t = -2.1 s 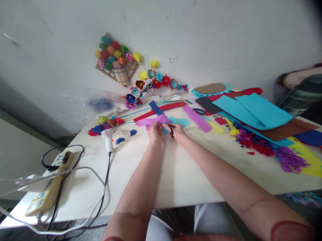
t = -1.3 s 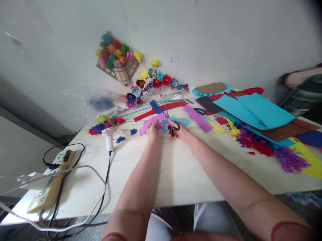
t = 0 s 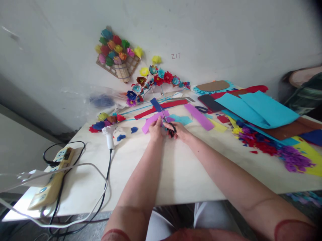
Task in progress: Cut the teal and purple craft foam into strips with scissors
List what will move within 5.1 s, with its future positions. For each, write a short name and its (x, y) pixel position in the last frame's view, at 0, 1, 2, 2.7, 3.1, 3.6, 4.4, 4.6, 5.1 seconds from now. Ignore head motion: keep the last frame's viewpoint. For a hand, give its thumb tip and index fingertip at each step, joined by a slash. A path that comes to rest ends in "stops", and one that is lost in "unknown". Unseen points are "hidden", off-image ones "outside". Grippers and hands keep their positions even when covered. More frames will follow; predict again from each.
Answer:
left hand: (161, 116)/(162, 122) (161, 116)/(162, 121) (158, 117)/(158, 118) (158, 116)/(158, 120) (159, 116)/(159, 119) (158, 116)/(158, 120) (158, 118)/(157, 119) stops

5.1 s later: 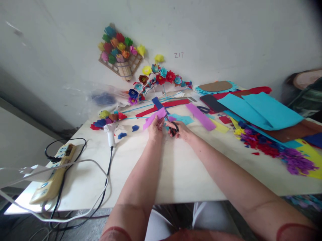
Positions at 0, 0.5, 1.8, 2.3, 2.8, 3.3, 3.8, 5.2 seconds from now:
right hand: (165, 121)/(166, 127) (164, 123)/(166, 129) (164, 128)/(168, 129) (164, 127)/(167, 128) (164, 127)/(167, 128) (163, 127)/(166, 127) (163, 128)/(166, 127) (166, 122)/(169, 128)

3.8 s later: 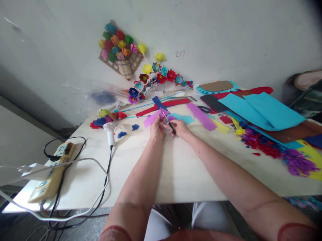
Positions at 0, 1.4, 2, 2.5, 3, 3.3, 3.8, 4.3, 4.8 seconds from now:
right hand: (163, 127)/(166, 126) (166, 122)/(169, 128) (166, 121)/(170, 127) (165, 124)/(170, 127) (165, 125)/(169, 126) (165, 124)/(170, 127) (167, 121)/(170, 126) (168, 118)/(170, 124) (169, 119)/(169, 125)

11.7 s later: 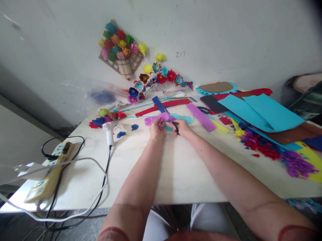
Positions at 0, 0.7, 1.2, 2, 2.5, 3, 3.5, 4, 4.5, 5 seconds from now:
right hand: (164, 124)/(171, 126) (169, 119)/(170, 126) (165, 122)/(168, 129) (163, 126)/(169, 130) (163, 126)/(170, 130) (163, 127)/(170, 130) (164, 127)/(171, 130) (164, 128)/(170, 130) (164, 128)/(170, 130) (166, 124)/(171, 129)

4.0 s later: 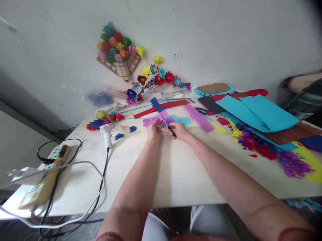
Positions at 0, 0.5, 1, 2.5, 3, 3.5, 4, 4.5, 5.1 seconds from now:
left hand: (158, 119)/(155, 120) (158, 119)/(155, 120) (161, 119)/(158, 120) (160, 118)/(159, 119) (161, 117)/(159, 119) (161, 118)/(161, 119) stops
right hand: (162, 130)/(168, 131) (162, 130)/(168, 132) (164, 125)/(169, 130) (165, 124)/(171, 129) (166, 124)/(172, 128) (168, 123)/(171, 128) (167, 127)/(172, 131) (164, 129)/(172, 132) (164, 129)/(172, 132)

